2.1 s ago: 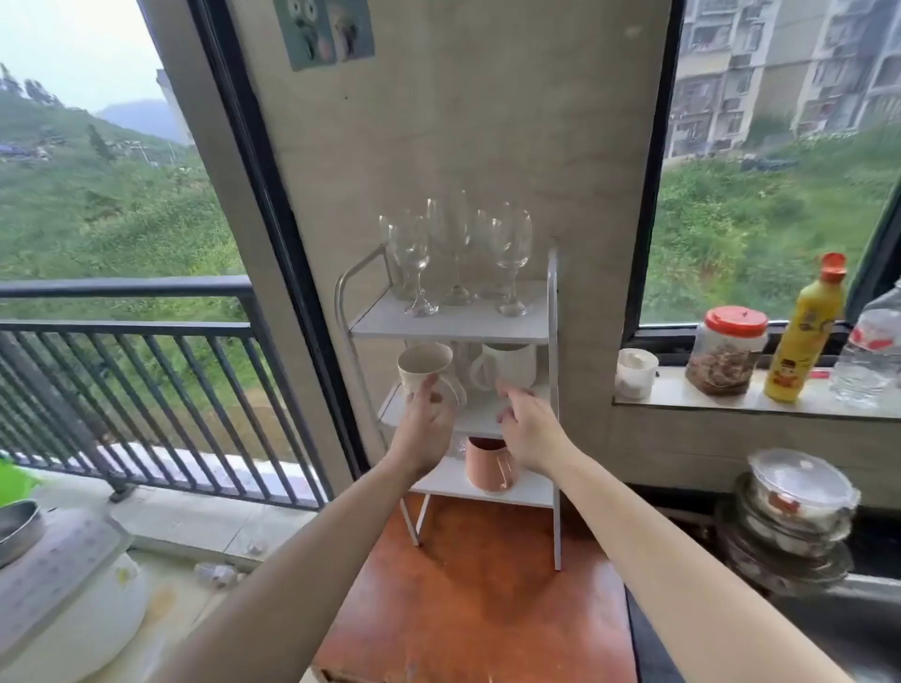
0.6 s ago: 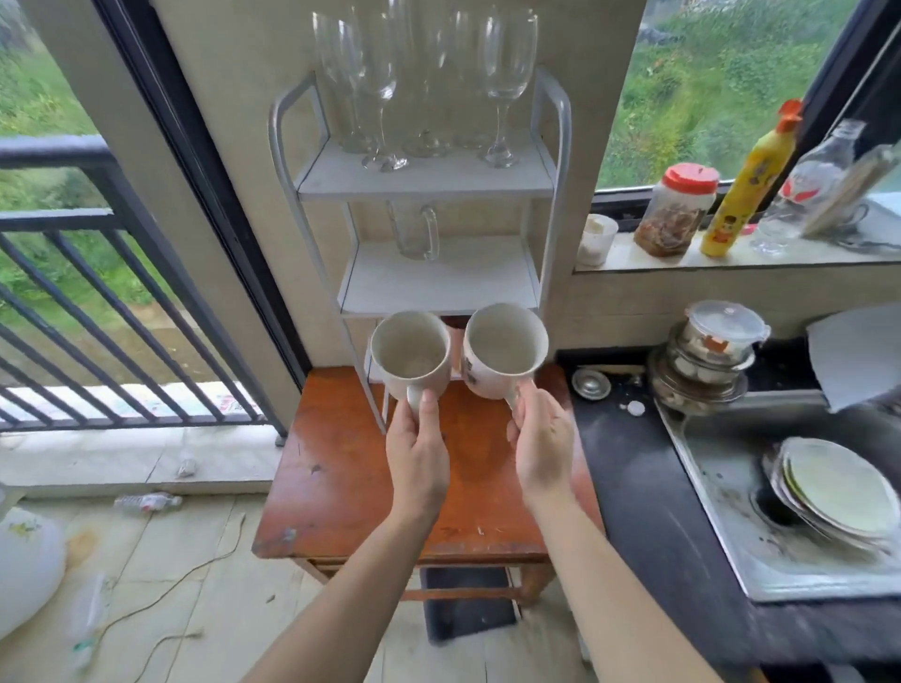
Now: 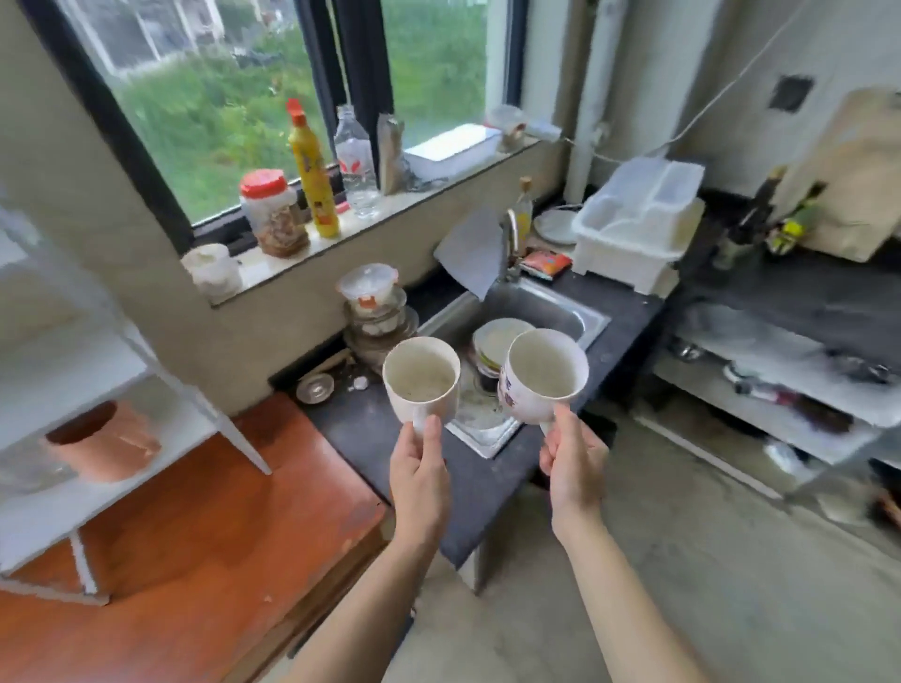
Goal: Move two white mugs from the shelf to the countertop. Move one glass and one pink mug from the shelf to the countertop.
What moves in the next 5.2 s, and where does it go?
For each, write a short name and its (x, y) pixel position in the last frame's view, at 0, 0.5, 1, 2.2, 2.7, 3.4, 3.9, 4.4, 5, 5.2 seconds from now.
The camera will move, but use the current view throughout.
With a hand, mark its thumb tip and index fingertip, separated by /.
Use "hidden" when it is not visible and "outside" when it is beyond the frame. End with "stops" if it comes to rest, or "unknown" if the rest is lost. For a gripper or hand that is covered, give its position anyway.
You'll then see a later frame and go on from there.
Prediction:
plain white mug: (422, 382) outside outside outside outside outside outside outside hidden hidden
white mug with purple print: (542, 376) outside outside outside outside outside outside outside hidden hidden
left hand: (429, 416)/(441, 441) (871, 382)/(868, 407) outside outside outside outside outside outside outside outside
right hand: (555, 407)/(562, 454) outside outside outside outside outside outside outside outside outside

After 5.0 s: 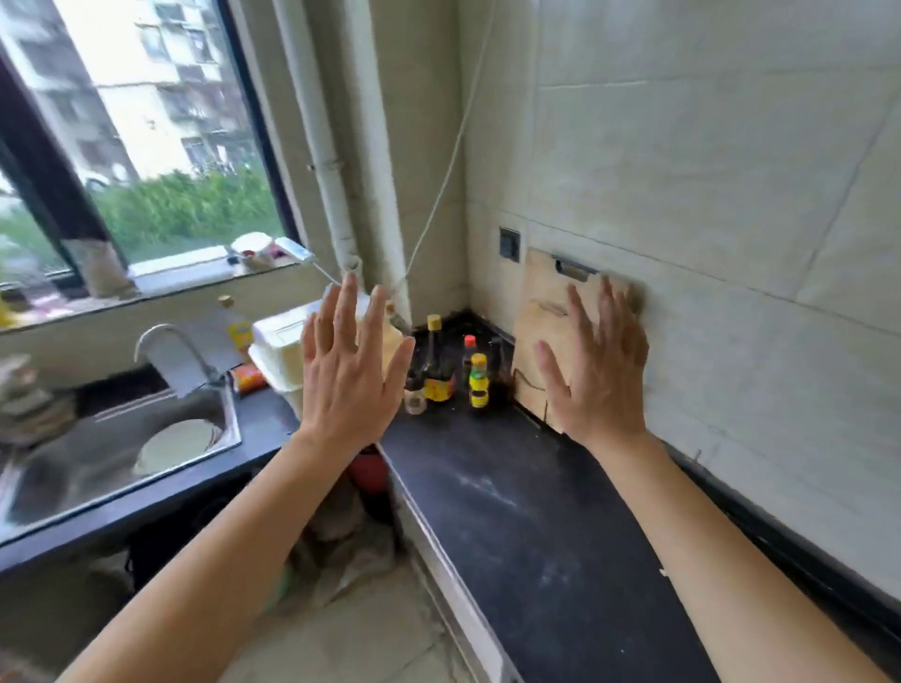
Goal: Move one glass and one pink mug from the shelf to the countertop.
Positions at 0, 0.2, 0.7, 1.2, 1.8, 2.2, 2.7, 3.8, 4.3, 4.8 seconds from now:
left hand: (405, 342)/(378, 296) (144, 362)/(108, 313) outside outside outside outside outside outside outside outside
right hand: (541, 339)/(569, 286) (291, 331)/(312, 271) outside outside outside outside outside outside outside outside

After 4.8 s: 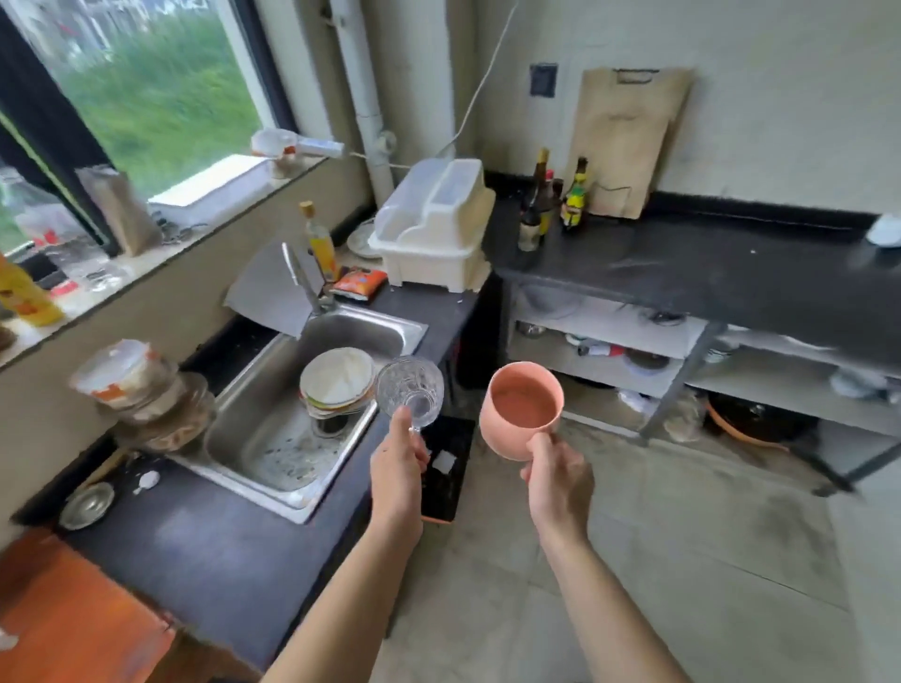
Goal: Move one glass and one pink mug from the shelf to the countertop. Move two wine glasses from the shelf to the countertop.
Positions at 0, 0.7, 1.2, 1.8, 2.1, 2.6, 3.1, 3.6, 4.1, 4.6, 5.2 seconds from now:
clear glass cup with handle: (410, 391) (753, 262) (865, 183) outside outside outside outside outside hidden hidden hidden
pink mug: (521, 411) (827, 299) outside outside outside outside stops
left hand: (407, 409)/(415, 456) (738, 274)/(731, 303) (851, 194)/(846, 218) outside outside outside outside (870, 130)/(840, 118) (694, 160)/(657, 140) (461, 328)/(394, 319) outside
right hand: (539, 440)/(526, 467) (844, 314)/(819, 335) outside outside outside outside outside outside (714, 157)/(700, 127) (471, 288)/(426, 248) (62, 499)/outside

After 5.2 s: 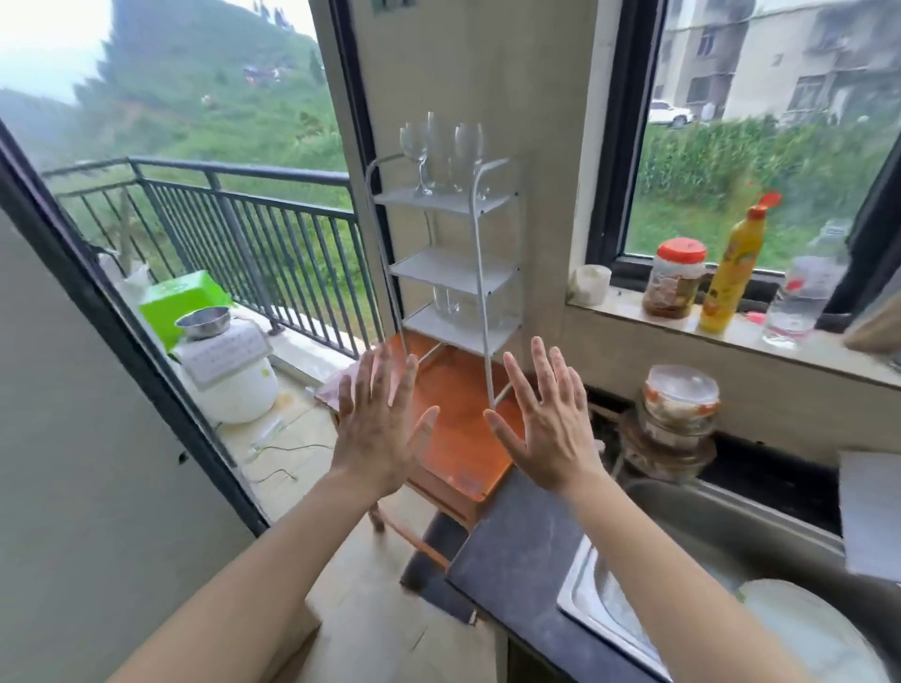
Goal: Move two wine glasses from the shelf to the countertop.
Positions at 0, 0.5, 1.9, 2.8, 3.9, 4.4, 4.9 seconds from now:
clear wine glass: (417, 156) (417, 156) (367, 147) (545, 295) hidden hidden hidden
clear wine glass: (469, 158) (469, 158) (430, 140) (647, 388) hidden hidden hidden
left hand: (431, 406)/(405, 354) (384, 251)/(362, 217) (376, 132)/(349, 117) (578, 302)/(586, 260) unknown
right hand: (490, 411)/(513, 355) (431, 264)/(447, 216) (410, 127)/(446, 101) (624, 363)/(737, 337) unknown

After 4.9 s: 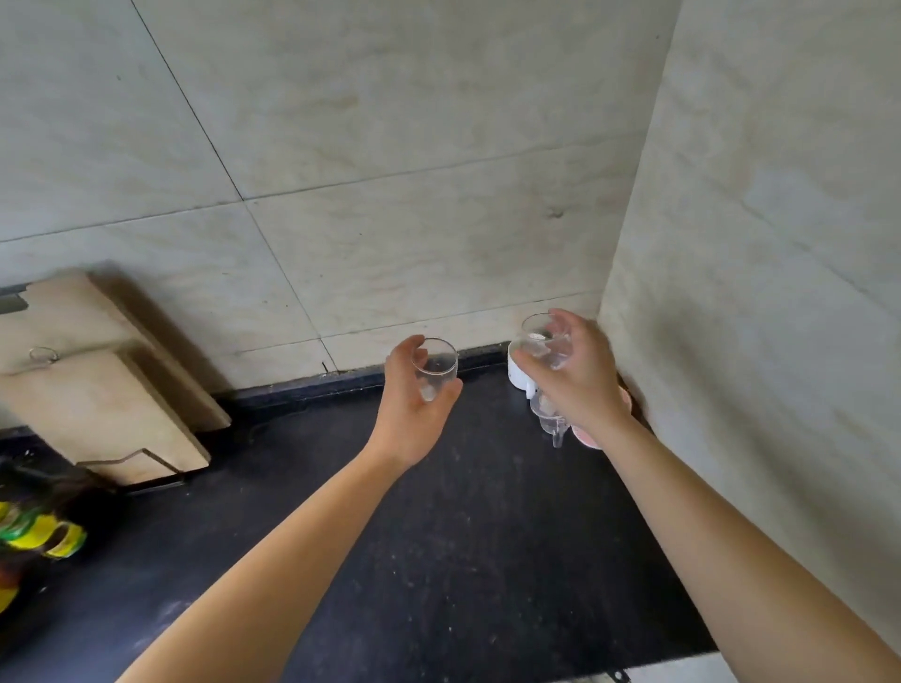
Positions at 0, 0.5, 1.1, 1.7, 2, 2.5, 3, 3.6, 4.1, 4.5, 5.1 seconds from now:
clear wine glass: (436, 375) (448, 368) (457, 373) stops
clear wine glass: (543, 352) (496, 356) (489, 370) stops
left hand: (451, 380)/(422, 339) (456, 371)/(438, 340) (457, 377)/(443, 346) (319, 234)/(298, 196) (60, 417)/outside unknown
right hand: (514, 352)/(546, 311) (480, 361)/(496, 329) (483, 374)/(494, 338) (419, 218)/(432, 169) (207, 310)/(206, 242) unknown

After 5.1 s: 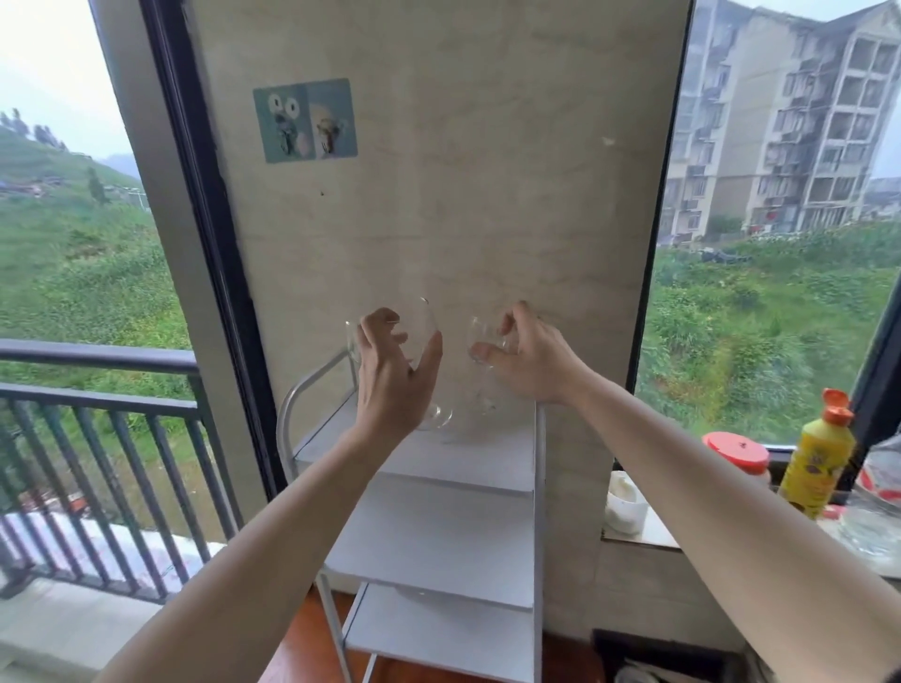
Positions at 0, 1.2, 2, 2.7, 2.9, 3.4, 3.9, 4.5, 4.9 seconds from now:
tall clear wine glass: (420, 358) outside hidden hidden hidden hidden hidden hidden hidden
left hand: (439, 336)/(395, 317) outside unknown

